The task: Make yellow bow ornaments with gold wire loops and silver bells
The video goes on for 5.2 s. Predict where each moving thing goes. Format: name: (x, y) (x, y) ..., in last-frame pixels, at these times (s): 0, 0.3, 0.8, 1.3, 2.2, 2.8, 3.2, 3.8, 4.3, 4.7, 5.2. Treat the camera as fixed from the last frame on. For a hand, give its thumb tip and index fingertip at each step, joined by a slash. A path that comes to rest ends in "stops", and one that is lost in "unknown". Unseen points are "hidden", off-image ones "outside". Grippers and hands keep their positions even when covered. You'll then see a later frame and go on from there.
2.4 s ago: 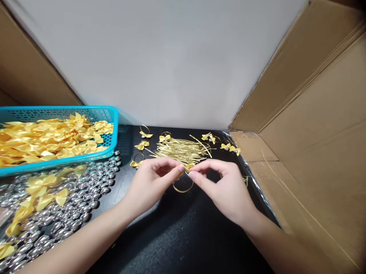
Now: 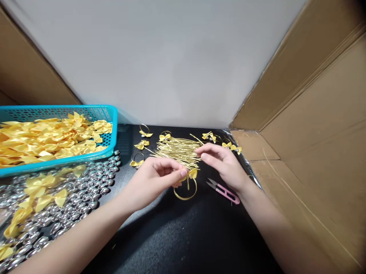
yellow bow ornament with gold loop and silver bell: (188, 176) (190, 189) (192, 192) (192, 184) (192, 186) (191, 186) (189, 179) (188, 169) (187, 170) stops
left hand: (190, 173)/(188, 179) (194, 184)/(187, 196) (195, 188)/(188, 198) (192, 179)/(191, 187) (193, 188)/(188, 192) (193, 183)/(186, 191) (189, 174)/(188, 178) (190, 177)/(188, 164) (191, 172)/(186, 175) (196, 176)/(186, 175) (192, 173)/(188, 176)
right hand: (195, 160)/(193, 159) (185, 181)/(184, 177) (187, 180)/(191, 184) (192, 175)/(196, 177) (187, 177)/(193, 179) (184, 181)/(189, 180) (188, 177)/(192, 177) (188, 168)/(190, 170) (187, 169)/(190, 172) (186, 170)/(188, 173) (188, 166)/(190, 170)

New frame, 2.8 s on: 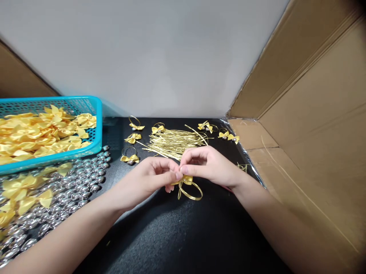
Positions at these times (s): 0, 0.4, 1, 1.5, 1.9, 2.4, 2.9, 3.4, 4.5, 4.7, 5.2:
yellow bow ornament with gold loop and silver bell: (184, 180) (182, 172) (181, 162) (179, 163) (177, 166) (178, 165) (180, 163) (181, 165) (180, 163) (176, 156) (182, 163)
left hand: (186, 177)/(179, 185) (181, 168)/(180, 171) (183, 170)/(180, 156) (184, 165)/(179, 168) (189, 169)/(179, 168) (185, 166)/(181, 169) (183, 167)/(179, 169) (186, 168)/(181, 170) (183, 164)/(181, 162) (176, 157)/(175, 158) (179, 167)/(181, 165)
right hand: (175, 175)/(181, 174) (179, 171)/(185, 170) (180, 161)/(183, 162) (179, 162)/(182, 165) (179, 163)/(181, 166) (180, 159)/(183, 163) (181, 149)/(183, 154) (188, 141)/(190, 146) (200, 138)/(204, 137) (200, 142)/(205, 140) (188, 152)/(192, 150)

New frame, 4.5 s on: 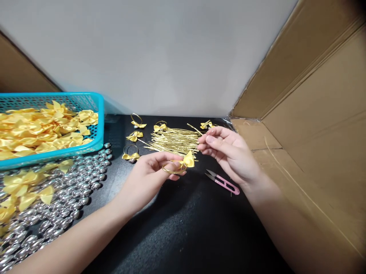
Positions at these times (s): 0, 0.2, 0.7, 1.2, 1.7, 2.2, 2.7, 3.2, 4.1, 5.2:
yellow bow ornament with gold loop and silver bell: (183, 162) (179, 155) (185, 162) (178, 160) (182, 160) (181, 162) (181, 164) (183, 166) (181, 162) (165, 146)
left hand: (186, 163)/(184, 162) (179, 156)/(178, 157) (182, 166)/(183, 164) (180, 162)/(179, 157) (177, 161)/(180, 158) (184, 164)/(184, 163) (185, 165)/(178, 169) (185, 167)/(181, 167) (183, 165)/(174, 164) (166, 148)/(152, 148)
right hand: (205, 137)/(209, 136) (206, 141)/(210, 140) (192, 151)/(196, 149) (182, 168)/(183, 165) (188, 162)/(189, 160) (182, 164)/(183, 161) (181, 161)/(185, 161) (183, 160)/(187, 161) (188, 154)/(189, 154) (186, 174)/(186, 176)

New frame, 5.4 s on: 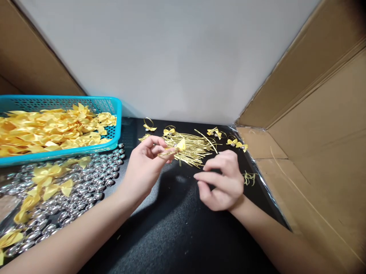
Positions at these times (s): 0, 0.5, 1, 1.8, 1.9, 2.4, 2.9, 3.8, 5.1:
yellow bow ornament with gold loop and silver bell: (176, 149) (187, 160) (185, 157) (188, 161) (188, 161) (187, 160) (185, 160) (188, 164) (187, 164)
left hand: (177, 151)/(165, 149) (186, 164)/(178, 163) (177, 161)/(176, 162) (181, 167)/(183, 170) (182, 168)/(183, 170) (182, 165)/(179, 166) (180, 163)/(178, 164) (180, 169)/(180, 171) (179, 170)/(178, 173)
right hand: (199, 177)/(195, 179) (188, 168)/(191, 174) (202, 161)/(198, 163) (191, 166)/(190, 171) (191, 167)/(190, 174) (191, 165)/(192, 170) (192, 173)/(198, 180) (199, 167)/(197, 172) (194, 166)/(194, 174)

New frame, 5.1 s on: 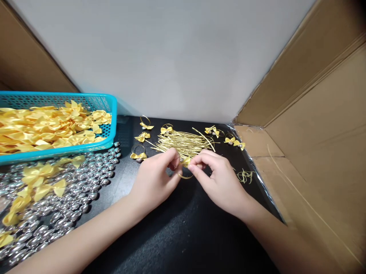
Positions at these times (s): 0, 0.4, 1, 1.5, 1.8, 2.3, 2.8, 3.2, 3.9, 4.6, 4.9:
yellow bow ornament with gold loop and silver bell: (184, 163) (189, 168) (182, 159) (181, 157) (181, 157) (183, 160) (182, 158) (180, 156) (183, 159) (179, 153) (180, 154)
left hand: (176, 169)/(175, 172) (179, 171)/(181, 179) (176, 163)/(171, 168) (178, 158)/(166, 161) (180, 157)/(166, 161) (178, 164)/(172, 169) (179, 161)/(169, 167) (179, 158)/(165, 164) (178, 164)/(173, 170) (175, 157)/(164, 163) (174, 159)/(167, 168)
right hand: (192, 165)/(191, 172) (199, 156)/(198, 163) (187, 166)/(187, 171) (178, 181)/(177, 188) (183, 178)/(182, 181) (189, 171)/(190, 171) (184, 182)/(178, 180) (202, 169)/(200, 166) (190, 173)/(186, 172) (198, 174)/(199, 172) (180, 176)/(180, 181)

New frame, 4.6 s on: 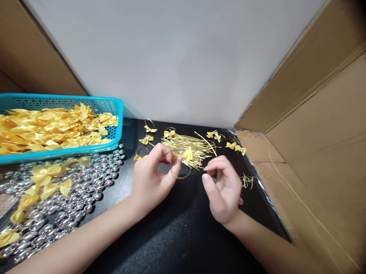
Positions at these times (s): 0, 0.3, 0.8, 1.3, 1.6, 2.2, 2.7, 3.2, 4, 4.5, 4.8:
yellow bow ornament with gold loop and silver bell: (182, 157) (184, 158) (187, 161) (187, 161) (186, 160) (186, 160) (181, 153) (188, 162) (190, 168) (191, 168) (193, 171)
left hand: (179, 160)/(169, 166) (177, 163)/(171, 171) (181, 169)/(173, 176) (181, 168)/(173, 176) (181, 166)/(170, 172) (185, 162)/(168, 164) (182, 155)/(163, 156) (187, 164)/(169, 165) (186, 171)/(176, 177) (191, 170)/(178, 170) (194, 173)/(181, 170)
right hand: (202, 177)/(202, 176) (184, 179)/(183, 184) (190, 166)/(188, 177) (191, 170)/(191, 179) (182, 178)/(185, 182) (181, 177)/(187, 178) (193, 168)/(197, 173) (196, 161)/(197, 160) (192, 164)/(194, 169) (195, 164)/(198, 170) (197, 166)/(202, 171)

